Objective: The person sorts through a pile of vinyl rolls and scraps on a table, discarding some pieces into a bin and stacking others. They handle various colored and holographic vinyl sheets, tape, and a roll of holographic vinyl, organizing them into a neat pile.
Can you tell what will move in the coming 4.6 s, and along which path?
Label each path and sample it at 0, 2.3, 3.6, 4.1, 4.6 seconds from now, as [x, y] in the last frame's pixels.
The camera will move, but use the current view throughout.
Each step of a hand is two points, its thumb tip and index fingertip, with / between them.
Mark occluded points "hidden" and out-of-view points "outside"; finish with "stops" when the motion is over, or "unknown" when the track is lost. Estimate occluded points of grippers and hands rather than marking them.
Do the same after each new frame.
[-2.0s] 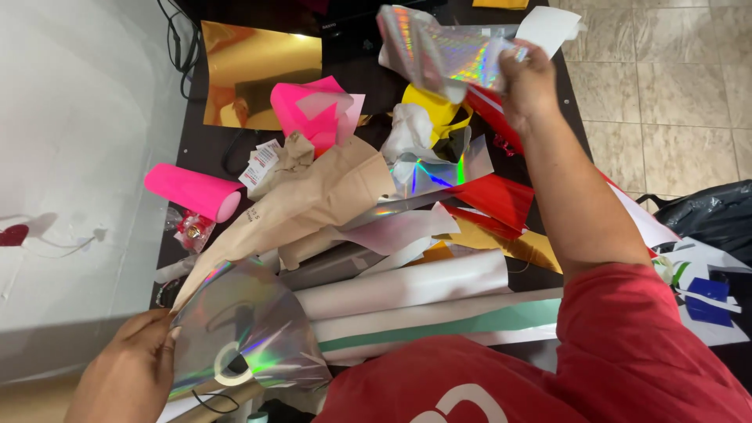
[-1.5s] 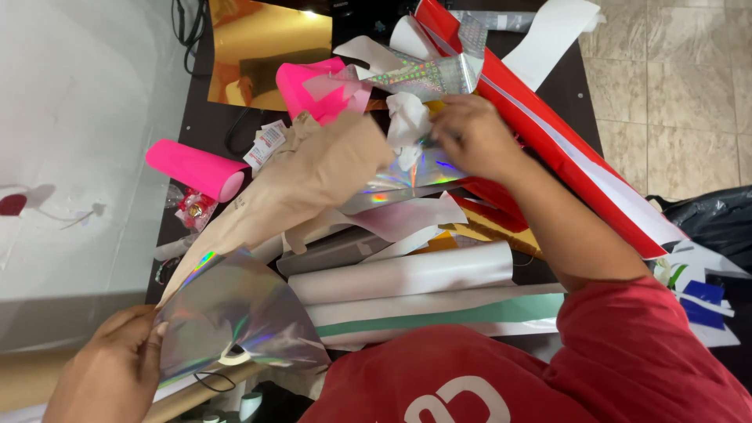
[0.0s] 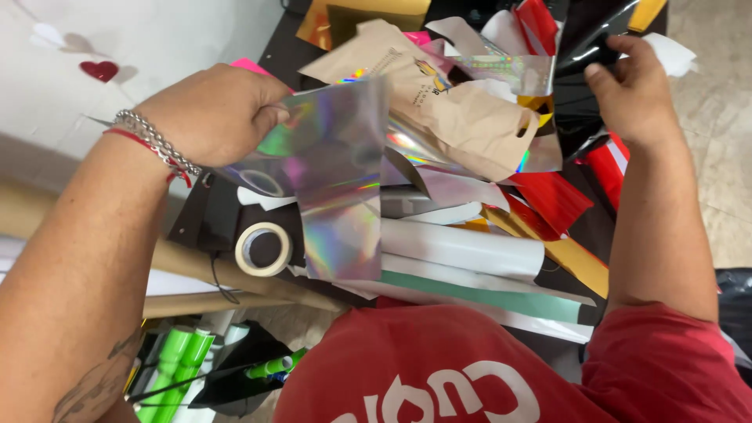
large holographic vinyl sheet: [323, 165] [277, 337] outside outside outside
rectangular white-backed vinyl piece: hidden [530, 83] outside outside outside
curled holographic vinyl scrap: [417, 147] hidden hidden hidden [503, 413]
left hand: [280, 114]/[249, 128] outside/[273, 397] outside outside outside
right hand: [595, 69]/[608, 44] [616, 118]/[593, 109] unknown

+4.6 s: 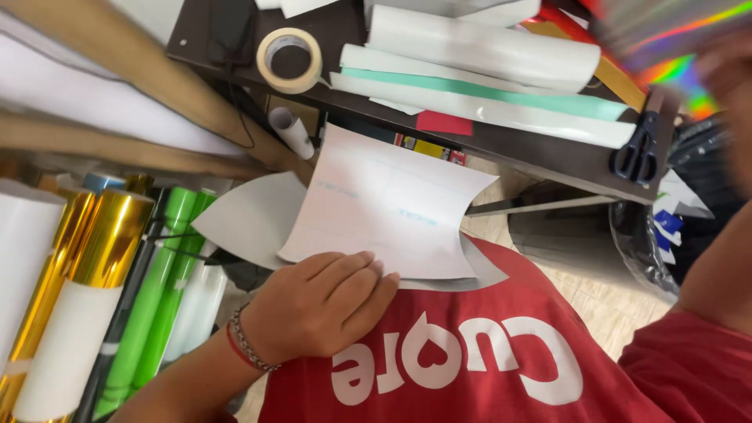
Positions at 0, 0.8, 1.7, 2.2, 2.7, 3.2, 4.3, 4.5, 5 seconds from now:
large holographic vinyl sheet: [249, 217] [372, 222] [406, 171] [411, 142] [406, 214] [404, 252] [385, 270] [387, 274] [404, 282]
rectangular white-backed vinyl piece: [382, 209] [449, 214] outside outside outside stops
curled holographic vinyl scrap: [681, 53] [473, 278] [545, 74] outside [585, 8] stops
left hand: [390, 284]/[394, 281] [476, 283]/[470, 291] [436, 215]/[445, 207] [376, 165]/[406, 153] [368, 203]/[385, 183] [394, 244]/[396, 231] [371, 292]/[376, 268] [373, 295]/[375, 270] [397, 300]/[391, 279]
right hand: [631, 109]/[658, 107] [508, 279]/[466, 274] outside [590, 38]/[592, 13] [450, 225]/[450, 215] [472, 237]/[472, 224] [407, 293]/[397, 264] [416, 301]/[402, 288] [427, 286]/[414, 275]

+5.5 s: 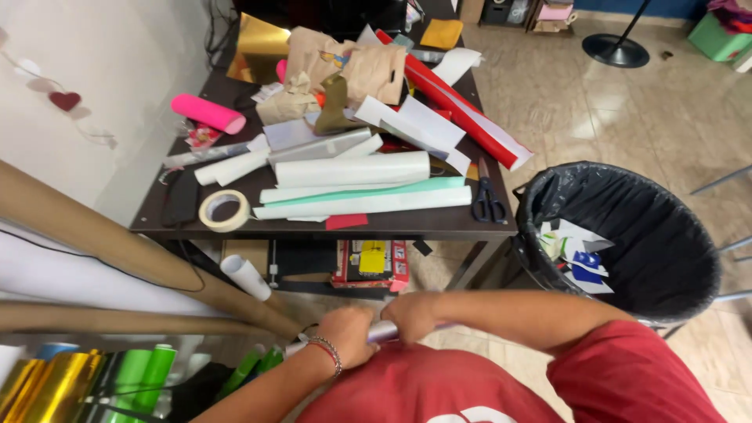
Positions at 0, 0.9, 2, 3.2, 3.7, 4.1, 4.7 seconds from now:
large holographic vinyl sheet: [381, 331] [428, 301] [406, 297] [323, 289] [256, 290] [210, 233] [205, 216]
left hand: [380, 347]/[371, 326] [422, 299]/[417, 299] [410, 317]/[399, 306] [330, 303]/[316, 288] [266, 293]/[263, 289] [214, 241]/[206, 234] [210, 225]/[207, 218]
right hand: [404, 334]/[393, 331] [449, 304]/[433, 295] [425, 291]/[415, 285] [339, 285]/[326, 276] [256, 275]/[253, 266] [249, 229]/[249, 206] [235, 194]/[237, 193]

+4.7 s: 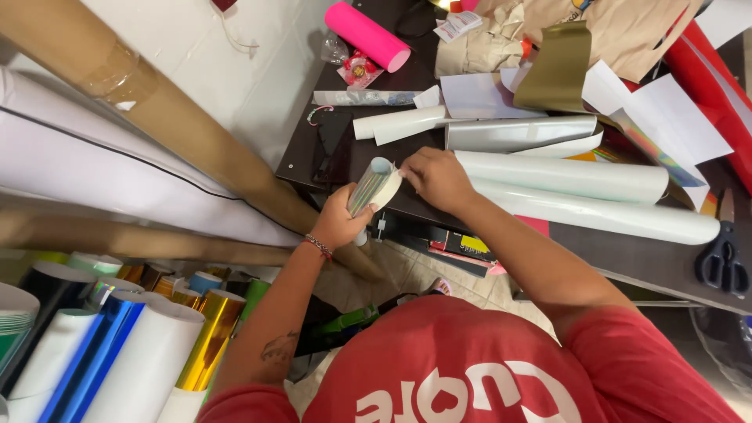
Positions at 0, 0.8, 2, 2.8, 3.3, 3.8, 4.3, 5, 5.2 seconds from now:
large holographic vinyl sheet: [367, 194] [378, 164] [401, 165] [392, 172] [392, 173] [407, 136] [387, 145] [401, 164] [399, 179]
masking tape roll: [385, 188] [365, 154] hidden hidden [392, 151] [371, 156] [389, 160] stops
strip of masking tape: hidden [408, 174] hidden [416, 186] [440, 176] [474, 141] [479, 156] [425, 173] [422, 194]
left hand: [372, 207]/[368, 196] [382, 172]/[377, 147] [401, 171]/[397, 158] [395, 177]/[395, 169] [396, 174]/[395, 158] [416, 154]/[401, 145] [413, 150]/[400, 147] [427, 185]/[416, 162] [427, 206]/[416, 180]
right hand: [404, 172]/[407, 172] [424, 178]/[428, 175] [412, 164]/[429, 161] [416, 167]/[425, 172] [442, 196]/[452, 182] [504, 195]/[508, 189] [470, 166]/[484, 156] [412, 175]/[434, 175] [408, 197]/[431, 196]

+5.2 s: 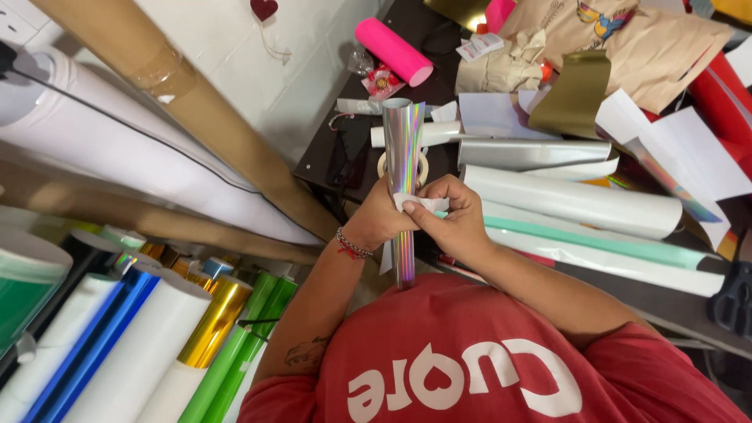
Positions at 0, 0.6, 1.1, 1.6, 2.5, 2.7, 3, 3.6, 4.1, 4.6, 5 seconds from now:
large holographic vinyl sheet: [403, 188] [399, 251] [436, 311] [493, 308] [533, 268] [537, 266] [540, 269] [475, 260] [500, 282] [495, 280] [513, 288]
strip of masking tape: [421, 204] [476, 212] [467, 216] [498, 212] [510, 161] [493, 155] [484, 160] [539, 204] [514, 252] [502, 250] [508, 275]
left hand: [427, 216]/[419, 191] [429, 283]/[412, 254] [432, 319]/[451, 309] [446, 324]/[492, 335] [523, 324]/[538, 289] [529, 333]/[544, 302] [523, 332]/[554, 291] [477, 294]/[499, 259] [492, 320]/[512, 304] [510, 335]/[519, 332] [516, 346]/[551, 334]
right hand: [407, 206]/[429, 207] [421, 261]/[475, 219] [446, 330]/[445, 263] [526, 338]/[487, 272] [566, 265]/[521, 174] [566, 261]/[501, 163] [573, 257]/[483, 164] [546, 225]/[542, 219] [509, 254]/[518, 257] [490, 260]/[490, 248] [521, 273]/[476, 246]

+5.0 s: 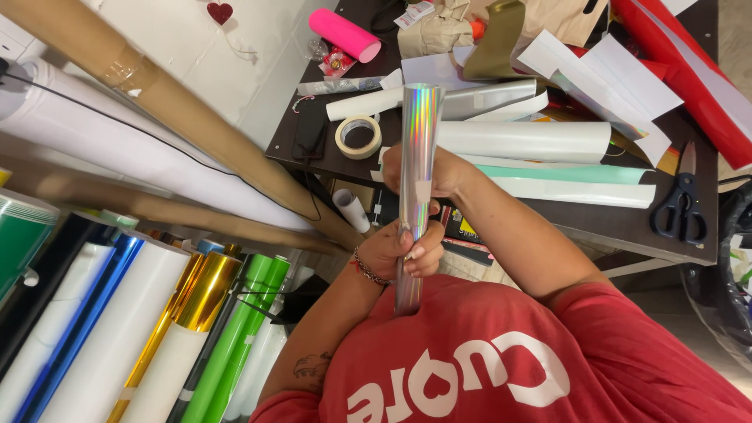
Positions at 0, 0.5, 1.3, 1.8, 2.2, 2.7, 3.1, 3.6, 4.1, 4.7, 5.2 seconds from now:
large holographic vinyl sheet: [416, 194] [422, 190] [373, 184] [352, 123] [354, 130] [357, 135] [341, 118] [350, 112] [343, 100] [343, 108] [349, 125]
masking tape roll: [358, 136] [358, 136] [358, 136] [358, 136] [358, 135] [349, 135] [352, 136] [346, 129] [327, 109] [347, 120] [347, 144]
strip of masking tape: [421, 190] [429, 183] [361, 176] [349, 127] [352, 133] [351, 143] [339, 126] [347, 117] [340, 106] [339, 116] [346, 130]
left hand: [413, 235]/[440, 221] [417, 226]/[434, 212] [381, 207]/[383, 191] [352, 151]/[338, 126] [352, 150]/[344, 128] [351, 157]/[339, 134] [345, 141]/[328, 124] [351, 135]/[336, 114] [337, 123]/[327, 97] [348, 129]/[331, 105] [351, 143]/[338, 123]
right hand: [427, 184]/[393, 170] [434, 177]/[424, 182] [363, 166]/[359, 161] [392, 127]/[386, 119] [379, 114]/[379, 102] [375, 104]/[380, 99] [377, 119]/[385, 110] [390, 121]/[409, 112] [386, 96]/[378, 75] [373, 105]/[378, 102] [421, 113]/[417, 104]

